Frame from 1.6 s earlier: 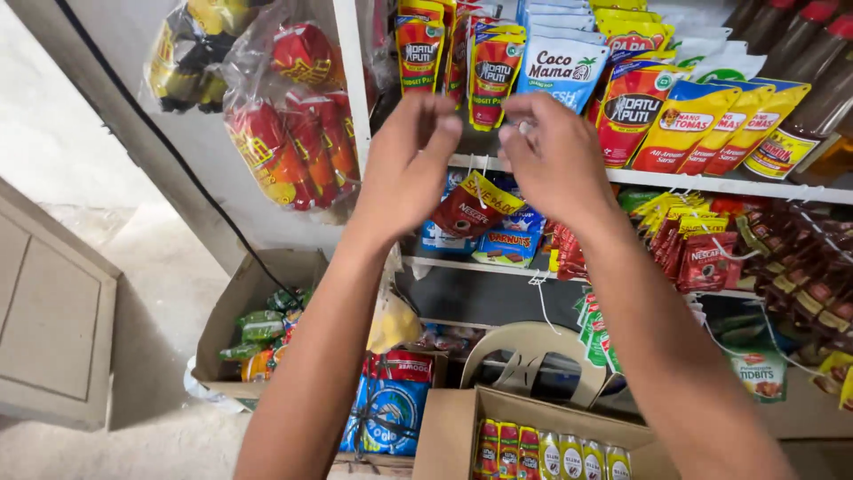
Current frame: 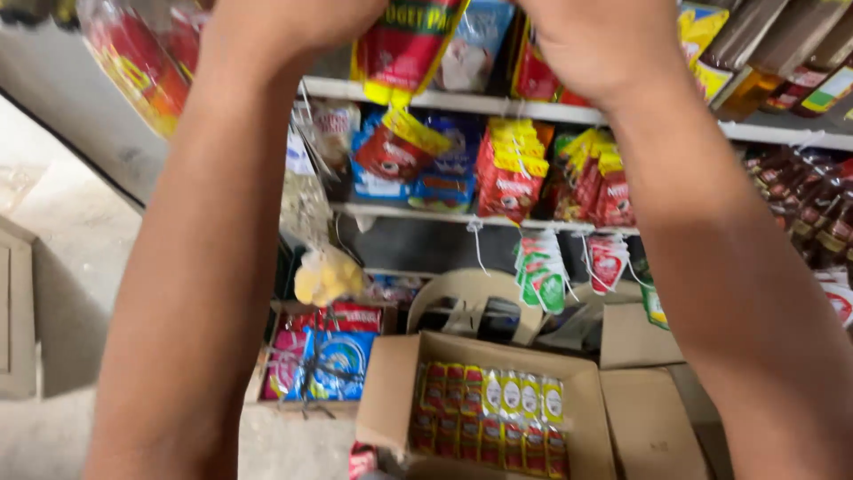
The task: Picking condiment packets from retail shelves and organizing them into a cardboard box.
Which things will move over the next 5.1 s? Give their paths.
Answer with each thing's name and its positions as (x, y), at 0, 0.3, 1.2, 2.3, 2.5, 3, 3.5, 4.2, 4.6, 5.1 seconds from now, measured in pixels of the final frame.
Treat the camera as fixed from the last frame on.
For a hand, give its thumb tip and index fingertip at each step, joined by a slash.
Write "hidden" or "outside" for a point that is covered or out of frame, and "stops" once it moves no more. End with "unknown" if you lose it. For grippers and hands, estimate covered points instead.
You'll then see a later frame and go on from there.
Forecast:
red and yellow Datu Puti soy sauce pouch: hidden (620, 175) (486, 385) (449, 405) (453, 397) (452, 402) (449, 404) (445, 403) (444, 391) (444, 391)

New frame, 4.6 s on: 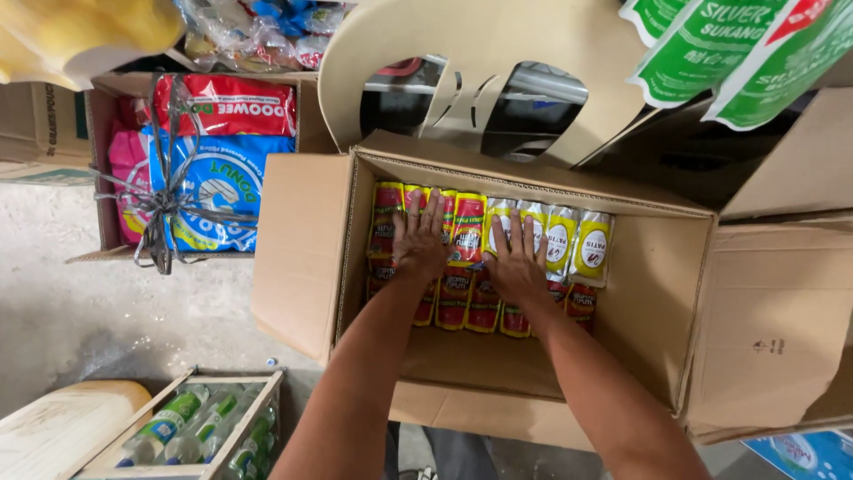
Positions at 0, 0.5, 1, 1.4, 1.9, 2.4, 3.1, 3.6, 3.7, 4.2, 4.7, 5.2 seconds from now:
left hand: (457, 244)/(439, 194) (445, 241)/(402, 193) (443, 245)/(405, 193) (443, 247)/(407, 194) (447, 240)/(414, 190) (536, 250)/(547, 224) (534, 248)/(544, 218) (537, 244)/(529, 190) (536, 245)/(529, 191) (539, 240)/(527, 192) (502, 228)/(498, 184) (506, 234)/(517, 193)
right hand: (483, 254)/(497, 216) (504, 247)/(522, 212) (545, 249)/(564, 215) (550, 250)/(568, 213) (551, 273)/(562, 225) (556, 251)/(565, 250) (570, 248)/(576, 247) (567, 247)/(574, 248) (566, 249)/(573, 249) (561, 248)/(577, 244) (529, 250)/(540, 198) (520, 246)/(525, 199)

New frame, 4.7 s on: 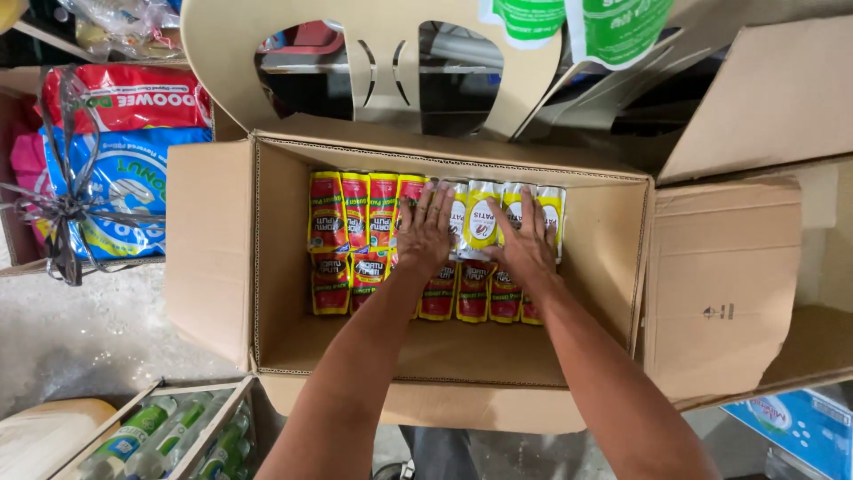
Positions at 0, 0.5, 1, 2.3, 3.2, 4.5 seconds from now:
left hand: (456, 232)/(449, 187) (461, 238)/(469, 195) (463, 234)/(464, 189) (372, 242)/(372, 197) (362, 231)/(351, 191) (358, 240)/(333, 207)
right hand: (485, 254)/(490, 199) (475, 250)/(476, 202) (478, 253)/(474, 200) (427, 248)/(402, 207) (383, 251)/(384, 207) (384, 232)/(390, 232)

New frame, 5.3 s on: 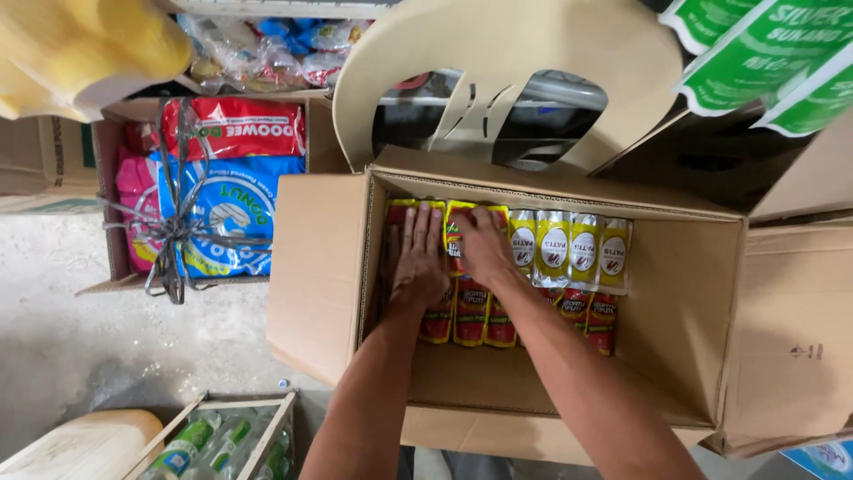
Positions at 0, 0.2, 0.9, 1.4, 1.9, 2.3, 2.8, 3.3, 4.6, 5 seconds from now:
red and yellow Datu Puti soy sauce pouch: (429, 229) (433, 228) (411, 214) stops
left hand: (444, 253)/(431, 209) (443, 262)/(431, 216) (472, 262)/(472, 221) (436, 257)/(403, 216) (434, 315)/(432, 302) (429, 419)/(431, 407) outside unknown
right hand: (463, 256)/(452, 216) (467, 280)/(464, 218) (482, 263)/(487, 223) (497, 282)/(512, 240) (503, 315)/(502, 288) (526, 365)/(497, 345) (570, 375)/(495, 335) unknown

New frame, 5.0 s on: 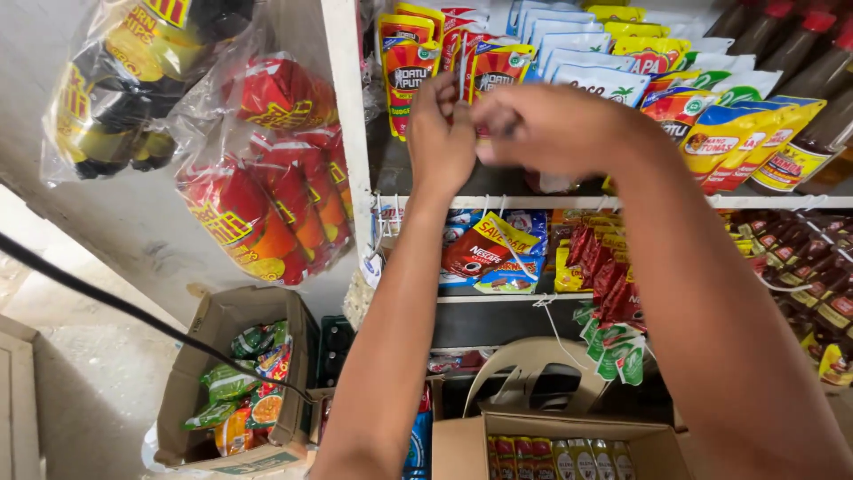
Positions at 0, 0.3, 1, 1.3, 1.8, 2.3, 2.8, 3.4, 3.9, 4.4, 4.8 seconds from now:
red and yellow Datu Puti soy sauce pouch: (496, 72) (471, 110) (528, 66) (707, 233) outside outside outside outside outside outside outside
left hand: (461, 101)/(448, 76) (447, 85)/(425, 66) (489, 52)/(481, 38) (629, 165)/(630, 160) (811, 404)/(807, 395) (819, 469)/(791, 441) outside/(733, 470) outside outside outside outside
right hand: (489, 156)/(482, 123) (450, 84)/(440, 34) (525, 91)/outside (669, 232)/(633, 182) (842, 465)/(806, 410) outside outside outside/(711, 478) outside outside outside

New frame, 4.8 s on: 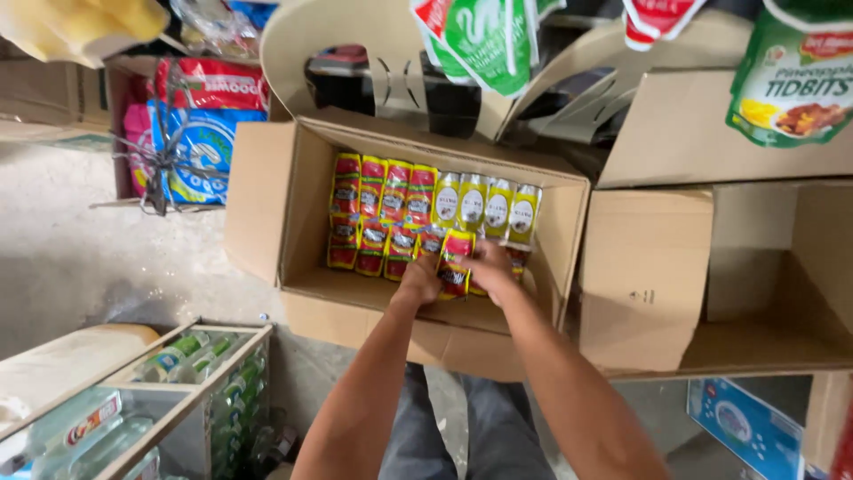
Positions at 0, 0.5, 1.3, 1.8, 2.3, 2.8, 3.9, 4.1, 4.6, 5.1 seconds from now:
red and yellow Datu Puti soy sauce pouch: (456, 263) (452, 262) (442, 270) (440, 268) (411, 255) (473, 271) (495, 268) (505, 266) stops
left hand: (439, 273)/(441, 260) (432, 286)/(437, 261) (431, 294)/(431, 269) (429, 293)/(429, 271) (402, 276)/(396, 253) (456, 288)/(457, 260) (487, 299)/(476, 278) (478, 307)/(480, 291) (491, 258)/(497, 244) (493, 249)/(501, 242)
right hand: (457, 255)/(465, 242) (451, 259)/(458, 249) (441, 272)/(452, 256) (438, 271)/(449, 253) (413, 267)/(426, 238) (470, 278)/(479, 247) (501, 265)/(510, 239) (502, 273)/(510, 265) (482, 296)/(493, 275) (467, 300)/(491, 281)

